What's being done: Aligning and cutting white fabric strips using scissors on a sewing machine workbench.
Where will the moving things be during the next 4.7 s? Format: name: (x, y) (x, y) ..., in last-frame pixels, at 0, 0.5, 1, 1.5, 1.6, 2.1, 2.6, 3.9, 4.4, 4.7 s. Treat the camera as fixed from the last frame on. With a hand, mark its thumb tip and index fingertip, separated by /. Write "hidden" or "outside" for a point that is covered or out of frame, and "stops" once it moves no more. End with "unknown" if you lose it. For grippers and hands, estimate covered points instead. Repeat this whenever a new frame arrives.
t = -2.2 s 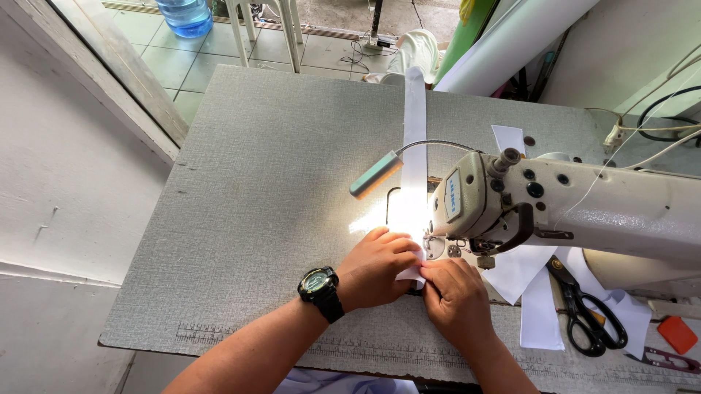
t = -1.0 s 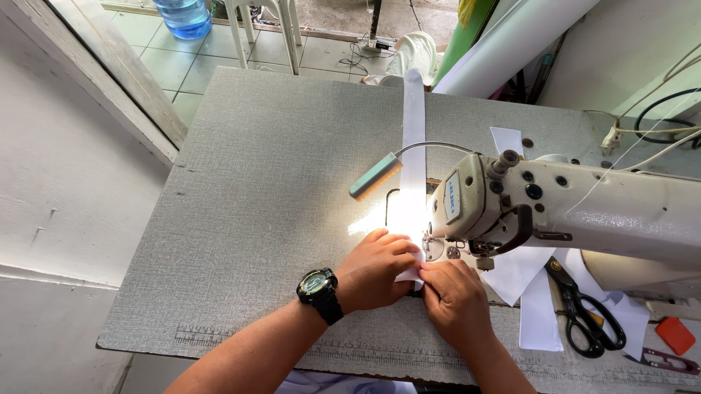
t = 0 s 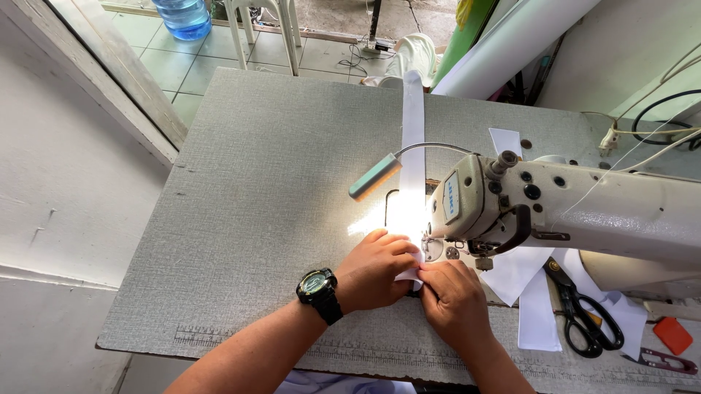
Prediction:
left hand: (411, 283)/(415, 270) (411, 283)/(416, 270) (411, 283)/(415, 271) (412, 284)/(417, 270) (411, 282)/(417, 272) (411, 282)/(417, 272) (405, 283)/(420, 275) (407, 291)/(421, 284) (413, 289)/(412, 288) (403, 277)/(409, 272)
right hand: (426, 281)/(418, 277) (426, 281)/(419, 278) (424, 281)/(418, 277) (425, 282)/(419, 277) (425, 281)/(419, 278) (424, 282)/(418, 278) (427, 288)/(428, 287) (423, 306)/(427, 302) (418, 300)/(421, 293) (414, 286)/(419, 278)

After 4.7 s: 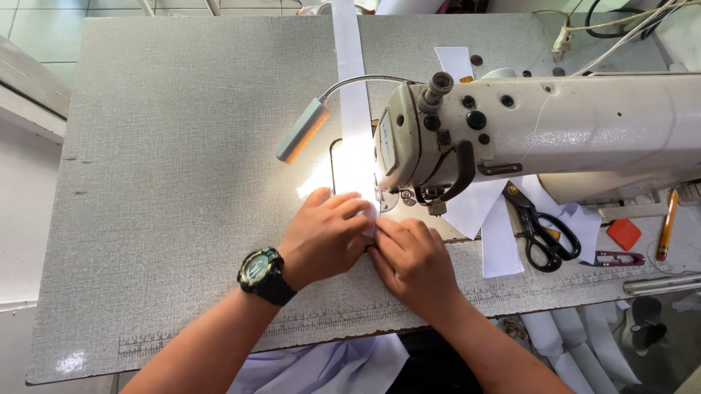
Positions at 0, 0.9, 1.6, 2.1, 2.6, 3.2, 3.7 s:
long white fabric strip: (355, 114) (341, 103) (326, 82) (262, 86) (163, 167) (152, 191) (157, 194)
left hand: (359, 235)/(365, 229) (361, 228)/(372, 208) (371, 215)/(375, 176) (354, 184)/(331, 137) (281, 254)/(257, 208) (279, 291)/(270, 254) (282, 287)/(268, 251)
right hand: (369, 245)/(374, 235) (375, 229)/(380, 212) unknown

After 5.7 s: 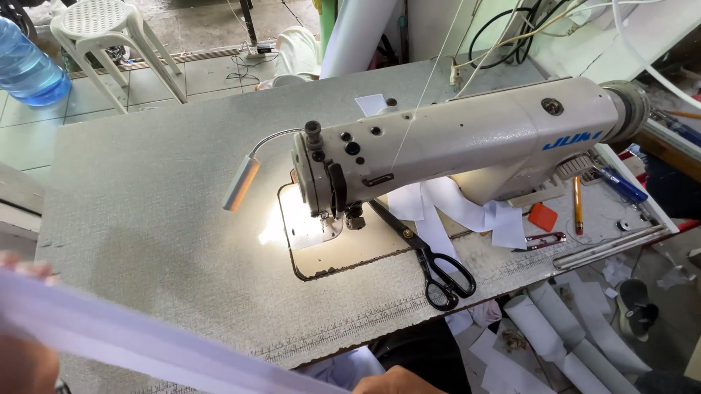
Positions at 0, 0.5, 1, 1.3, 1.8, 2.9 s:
long white fabric strip: (164, 352) (247, 279) (216, 255) (188, 255) (187, 250) (225, 264)
large black scissors: (419, 247) (419, 247) (419, 247) (420, 245) (408, 389) hidden
left hand: (16, 294)/(28, 293) (286, 289)/(243, 247) (293, 298)/(270, 267) (271, 305)/(245, 273) (263, 291)/(239, 261) (312, 339)/(308, 330)

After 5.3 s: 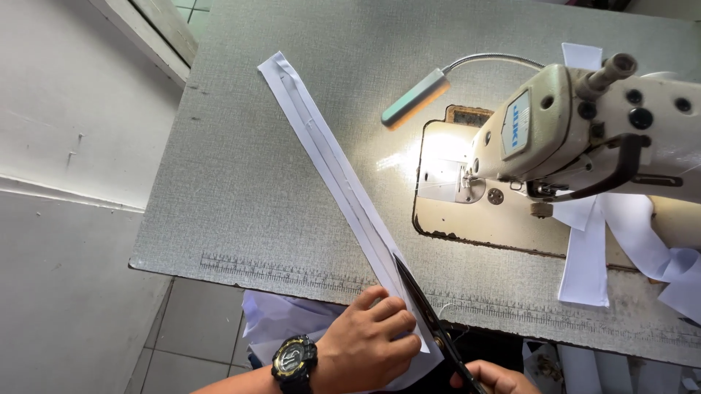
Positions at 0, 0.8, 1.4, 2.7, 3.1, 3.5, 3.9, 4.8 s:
long white fabric strip: (345, 197) (343, 194) (352, 210) (350, 214) (353, 234) stops
large black scissors: (440, 337) (440, 340) (436, 337) (426, 339) (421, 333) (440, 361) (443, 371) (429, 351)
left hand: (420, 340)/(405, 344) (410, 325)/(410, 314) (418, 345)/(415, 334) (390, 298)/(389, 294) (394, 317)/(394, 310) (394, 302)/(387, 288) (382, 287)/(380, 301) (380, 272)/(377, 275)
right hand: (459, 393)/(450, 381) outside/(443, 380) (451, 393)/(435, 374) outside/(427, 381) (431, 393)/(421, 375) outside outside outside/(432, 390)

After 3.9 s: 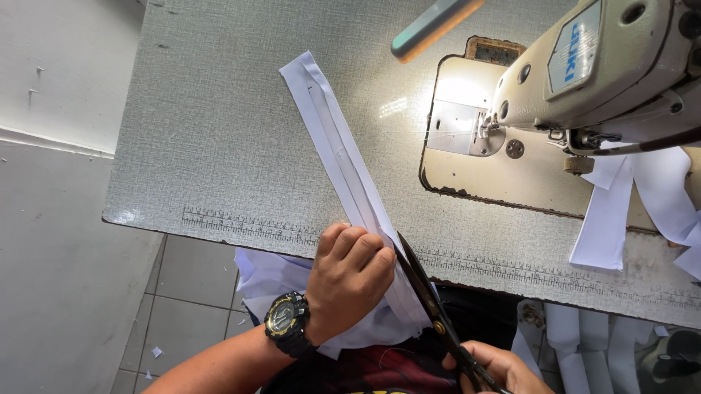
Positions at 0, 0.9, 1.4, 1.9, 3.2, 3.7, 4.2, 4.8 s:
long white fabric strip: (357, 195) (354, 193) (354, 196) (365, 220) (395, 258) (404, 263) (399, 254) (394, 244)
large black scissors: (442, 328) (429, 309) (413, 284) (425, 308) hidden hidden (430, 302) (433, 304)
left hand: (387, 247)/(383, 262) (384, 231)/(382, 234) (383, 232)/(380, 237) (393, 276)/(396, 274) (417, 296)/(410, 280) (399, 239)/(406, 205) (399, 242)/(386, 197) (398, 239)/(389, 208)
right hand: (468, 390)/(442, 365) (443, 373)/(430, 345) (419, 337)/(412, 318) (437, 368)/(424, 343) unknown

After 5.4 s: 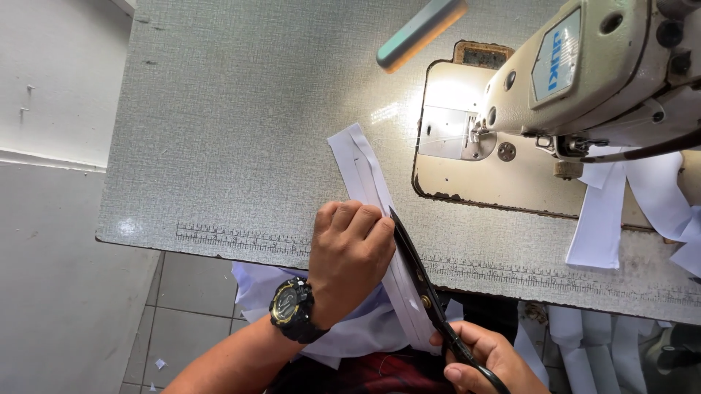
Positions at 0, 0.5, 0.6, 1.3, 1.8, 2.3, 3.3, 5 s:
long white fabric strip: (392, 260) (396, 265) (398, 271) (401, 281) (399, 293) (398, 292) (288, 187) (335, 126)
large black scissors: (433, 309) (429, 297) (428, 296) (427, 286) (423, 270) (418, 253) (458, 282) (446, 315)
left hand: (388, 224)/(387, 229) (391, 239)/(390, 241) (391, 245)/(391, 247) (386, 263)/(387, 271) (383, 266)/(384, 276) (382, 268)/(382, 276) (275, 194)/(250, 156) (361, 196)/(338, 138)
right hand: (445, 366)/(430, 343) (442, 353)/(421, 332) (440, 352)/(420, 331) (438, 339)/(422, 323) (433, 321)/(420, 307) (424, 303)/(414, 290) (461, 340)/(445, 306) (443, 389)/(442, 335)

